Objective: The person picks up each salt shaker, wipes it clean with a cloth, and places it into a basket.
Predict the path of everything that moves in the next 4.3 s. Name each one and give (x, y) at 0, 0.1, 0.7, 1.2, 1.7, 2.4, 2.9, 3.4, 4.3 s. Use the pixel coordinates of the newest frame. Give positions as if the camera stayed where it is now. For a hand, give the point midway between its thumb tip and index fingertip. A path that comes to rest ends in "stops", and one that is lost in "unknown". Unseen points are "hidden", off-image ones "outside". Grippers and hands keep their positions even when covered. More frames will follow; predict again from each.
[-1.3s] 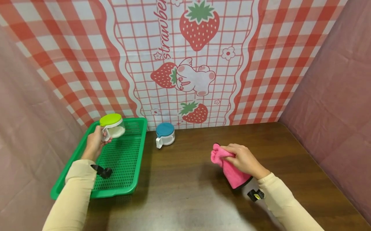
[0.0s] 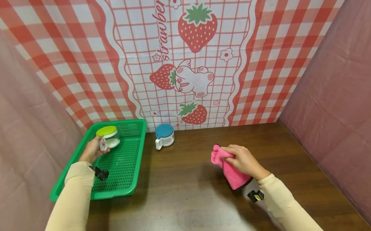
left hand: (108, 139) (108, 140) (112, 143) (111, 148) (108, 149) (102, 147) (100, 142) (106, 131) (118, 123)

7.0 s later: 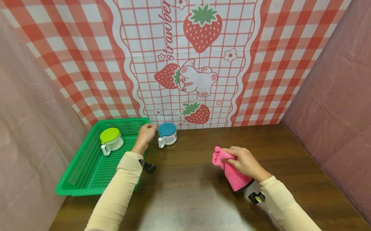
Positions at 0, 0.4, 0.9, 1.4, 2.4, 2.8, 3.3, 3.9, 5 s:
salt shaker with blue lid: (168, 134) (168, 134) (168, 134) (168, 134) (168, 134) (168, 134) (169, 135) (170, 137) (175, 140)
left hand: (159, 126) (165, 127) (168, 128) (165, 131) (163, 139) (167, 140) (172, 142) (173, 143) (177, 145)

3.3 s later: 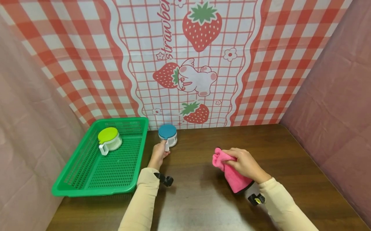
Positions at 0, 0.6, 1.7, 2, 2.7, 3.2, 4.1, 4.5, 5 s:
salt shaker with blue lid: (168, 135) (169, 137) (174, 140) (176, 142) (179, 142) (179, 143) (183, 143) (185, 144) (188, 145)
pink cloth: (232, 171) (232, 172) (233, 172) (232, 171) (232, 170) (231, 170) (228, 167) (226, 166) (224, 165)
left hand: (170, 142) (172, 143) (175, 145) (177, 146) (178, 147) (178, 148) (182, 148) (184, 149) (186, 150)
right hand: (225, 157) (224, 157) (225, 157) (225, 156) (225, 156) (224, 155) (222, 152) (221, 150) (220, 149)

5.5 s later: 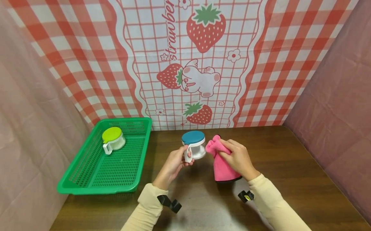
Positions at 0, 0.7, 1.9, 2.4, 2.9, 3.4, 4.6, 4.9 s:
pink cloth: (223, 160) (215, 160) (212, 163) (212, 163) (212, 164) (209, 162) (209, 169) (211, 163)
right hand: (221, 146) (215, 146) (208, 154) (211, 154) (212, 152) (210, 149) (208, 155) (211, 148)

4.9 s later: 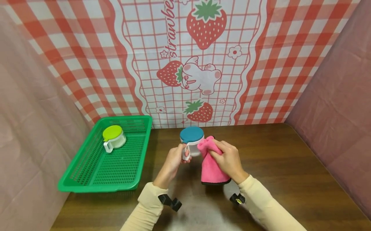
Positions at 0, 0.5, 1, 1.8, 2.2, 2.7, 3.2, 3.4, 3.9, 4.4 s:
salt shaker with blue lid: (192, 141) (193, 140) (193, 140) (195, 142) (196, 143) (197, 145) (199, 146) (198, 145) (195, 145) (192, 142)
pink cloth: (212, 162) (208, 162) (211, 166) (209, 166) (212, 163) (219, 160) (221, 158) (220, 160) (214, 164) (206, 170)
left hand: (190, 150) (192, 152) (191, 151) (194, 154) (193, 155) (191, 156) (192, 157) (193, 156) stops
right hand: (212, 146) (210, 148) (211, 151) (212, 148) (215, 147) (218, 144) (220, 144) (219, 145) (215, 149) (206, 153)

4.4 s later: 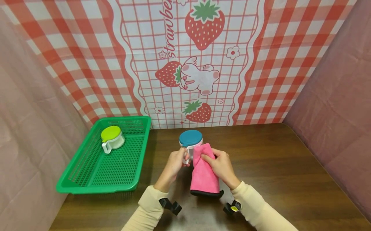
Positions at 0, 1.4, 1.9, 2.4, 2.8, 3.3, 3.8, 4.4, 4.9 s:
salt shaker with blue lid: (191, 142) (192, 145) (195, 149) (196, 155) (197, 157) (197, 153) stops
pink cloth: (205, 170) (210, 168) (216, 165) (223, 167) (222, 170) (220, 168) (217, 168) stops
left hand: (190, 154) (187, 157) (187, 160) (186, 166) (184, 167) (185, 162) stops
right hand: (205, 153) (211, 151) (215, 150) (218, 152) (218, 156) stops

